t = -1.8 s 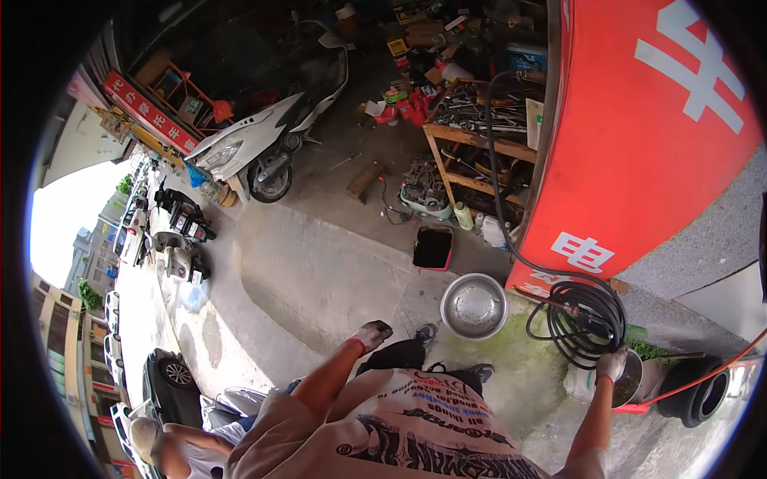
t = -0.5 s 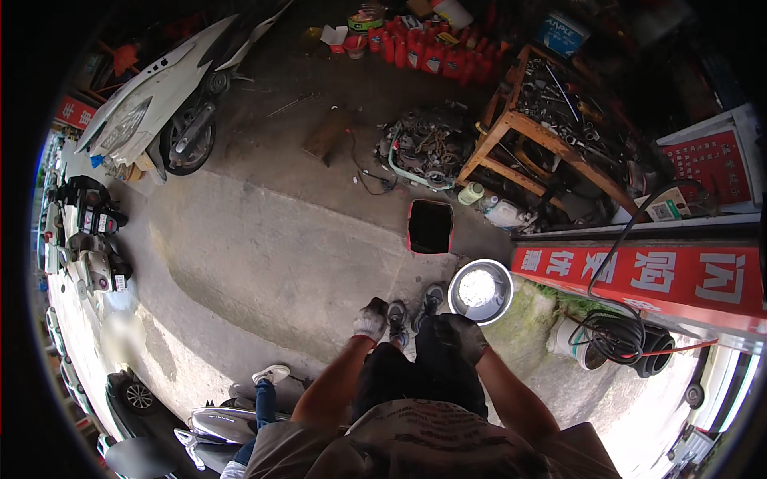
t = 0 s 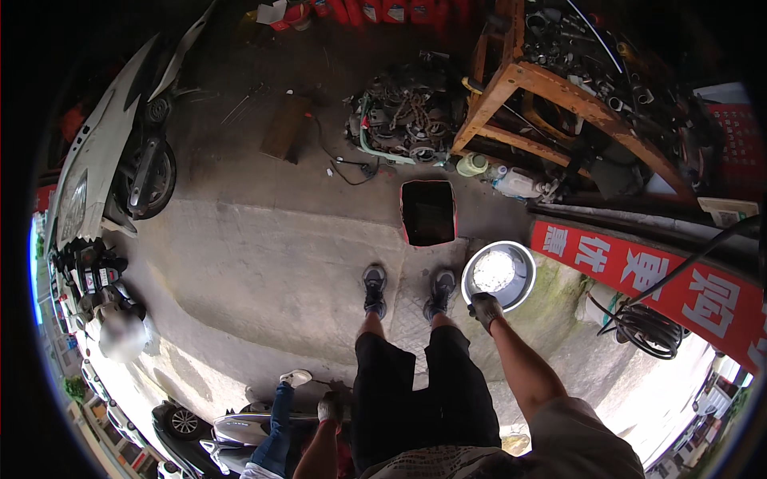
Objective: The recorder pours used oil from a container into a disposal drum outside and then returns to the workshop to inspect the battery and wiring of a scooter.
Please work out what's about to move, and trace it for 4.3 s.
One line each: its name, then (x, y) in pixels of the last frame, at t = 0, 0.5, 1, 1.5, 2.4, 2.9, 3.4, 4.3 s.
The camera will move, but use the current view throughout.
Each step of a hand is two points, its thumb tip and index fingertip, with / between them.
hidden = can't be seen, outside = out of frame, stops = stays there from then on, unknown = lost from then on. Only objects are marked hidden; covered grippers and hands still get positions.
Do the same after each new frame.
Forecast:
red cut-down metal oil pan: (428, 212) (428, 212) (430, 215) (429, 222) (536, 328) (574, 388) (599, 416) (578, 448)
left hand: (345, 399)/(344, 395) (361, 332)/(365, 337) (315, 394)/(318, 394) (293, 366)/(296, 369) (336, 262)/(338, 262) (411, 291)/(408, 289) (475, 286)/(468, 283) (562, 354)/(554, 351)
right hand: (474, 296)/(471, 299) (448, 235)/(452, 232) (452, 246)/(455, 237) (453, 268)/(456, 257) (499, 387)/(508, 370) (534, 429)/(542, 417) (557, 441)/(560, 432) (550, 461)/(552, 456)

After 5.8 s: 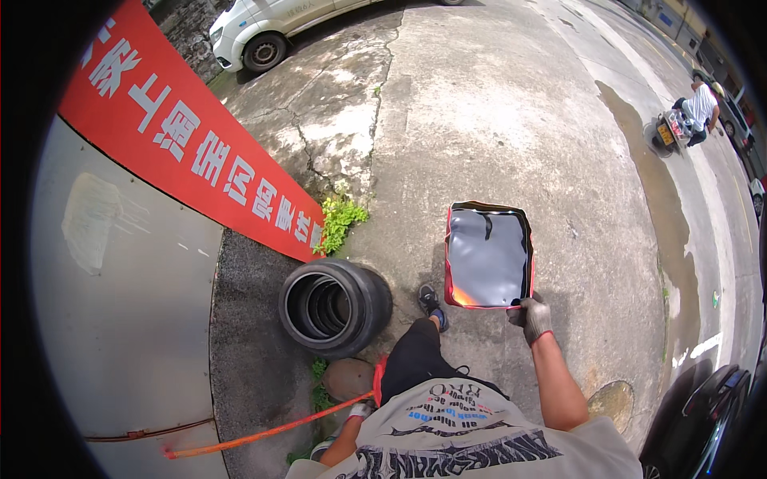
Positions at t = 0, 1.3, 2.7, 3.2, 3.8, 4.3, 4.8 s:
red cut-down metal oil pan: (489, 255) (307, 75) (168, 139) (141, 175) (117, 212) (103, 239) (95, 269)
left hand: (373, 405)/(370, 404) (337, 177)/(340, 183) (182, 179)/(182, 181) (171, 192)/(173, 194) (133, 235)/(134, 235) (127, 246)/(128, 245) (103, 278)/(103, 281)
right hand: (525, 303)/(523, 290) (333, 63)/(331, 67) (177, 125)/(177, 128) (147, 159)/(148, 162) (120, 196)/(121, 197) (104, 226)/(105, 228) (93, 253)/(95, 256)

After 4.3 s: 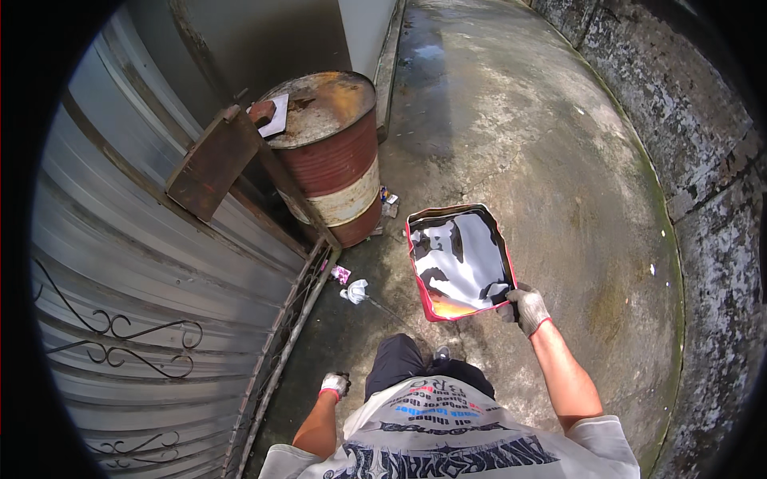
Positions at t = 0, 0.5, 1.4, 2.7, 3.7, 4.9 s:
red cut-down metal oil pan: (460, 262) (426, 133) (359, 76) (308, 79) (282, 86) (282, 84)
white square cover board: (271, 116) (271, 116) (258, 143) (305, 123) stops
broken red brick: (260, 113) (260, 113) (250, 141) (306, 143) stops
left hand: (344, 377)/(348, 378) (314, 217)/(315, 209) (268, 167)/(268, 181) (319, 80)/(329, 95) (293, 86)/(309, 96) (293, 85)/(310, 95)
right hand: (509, 294)/(502, 289) (481, 139)/(475, 141) (395, 56)/(390, 61) (341, 61)/(342, 64) (310, 61)/(312, 66) (304, 56)/(308, 60)

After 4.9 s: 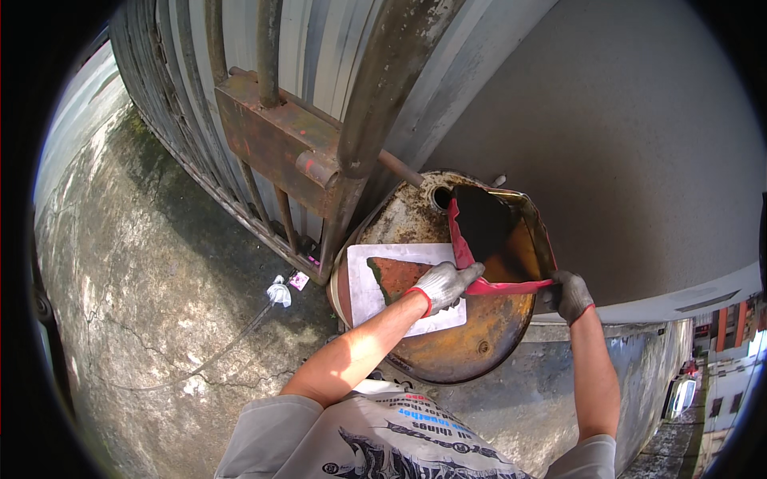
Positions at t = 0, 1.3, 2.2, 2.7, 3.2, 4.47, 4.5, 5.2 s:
left hand: (481, 267)/(463, 295) (483, 261)/(468, 292) (481, 260)/(466, 290) (481, 258)/(466, 288) (481, 256)/(465, 285) stops
right hand: (555, 272)/(547, 278) (560, 264)/(551, 272) (562, 259)/(558, 269) (562, 255)/(553, 259) (564, 250)/(554, 254) (567, 241)/(557, 245) stops

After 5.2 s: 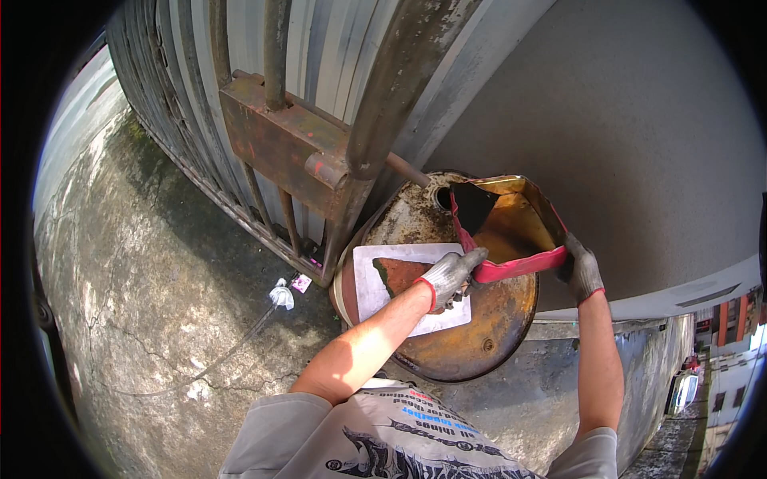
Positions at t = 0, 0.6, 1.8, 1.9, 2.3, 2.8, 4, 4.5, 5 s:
red cut-down metal oil pan: (507, 228) (507, 225) (511, 218) (513, 218) (513, 216) (512, 214) (506, 201) (481, 190) (464, 195)
left hand: (483, 249)/(471, 283) (483, 247)/(474, 280) (487, 244)/(482, 276) (489, 243)/(486, 276) (490, 242)/(486, 275) (490, 242)/(486, 276) (484, 241)/(501, 264) (475, 252)/(495, 263) (353, 291)/(344, 282)
right hand: (570, 234)/(562, 241) (572, 230)/(563, 237) (579, 221)/(570, 228) (581, 220)/(572, 225) (583, 217)/(574, 221) (583, 213)/(574, 219) (552, 168)/(562, 175) (499, 157)/(520, 147) (467, 189)/(489, 157)

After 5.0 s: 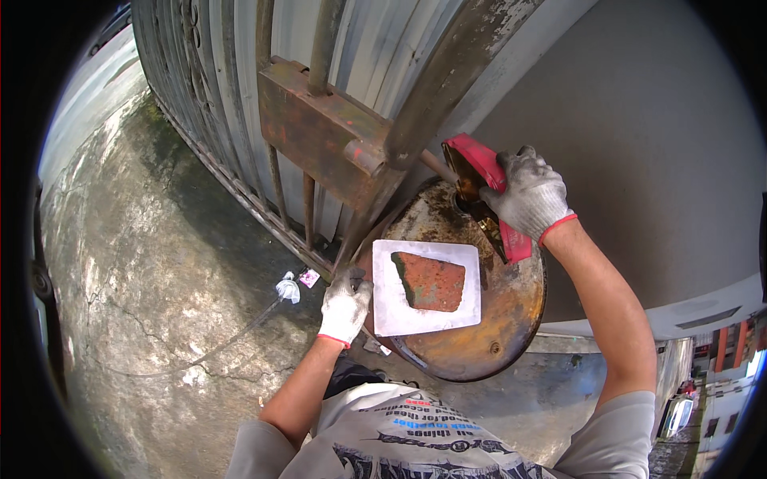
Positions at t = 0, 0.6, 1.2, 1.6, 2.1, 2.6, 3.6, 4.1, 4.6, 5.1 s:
red cut-down metal oil pan: (487, 195) (495, 201) (518, 205) (529, 216) (566, 273) (539, 329) (429, 341) (210, 339) (108, 282) (68, 211)
white square cover board: (427, 286) (427, 287) (428, 287) (429, 282) (456, 230) (450, 206) (460, 218) (460, 218) (460, 218) hidden
broken red brick: (429, 281) (430, 281) (435, 280) (435, 276) (459, 221) (456, 196) (461, 207) (461, 207) (461, 207) hidden
left hand: (370, 283)/(361, 274) (381, 291)/(364, 284) (386, 279)/(381, 280) (385, 276)/(381, 265) (414, 226)/(409, 219) (415, 200)/(410, 199) (350, 272)/(371, 269) (146, 321)/(144, 304) (90, 303)/(86, 293) (49, 228)/(52, 221)
right hand: (491, 190)/(512, 162) (500, 204)/(518, 172) (545, 206)/(561, 183) (579, 224)/(581, 219) (597, 325)/(589, 315) (564, 381)/(559, 368) (492, 356)/(485, 342) (286, 337)/(282, 324) (135, 261)/(135, 259) (86, 175)/(87, 176)

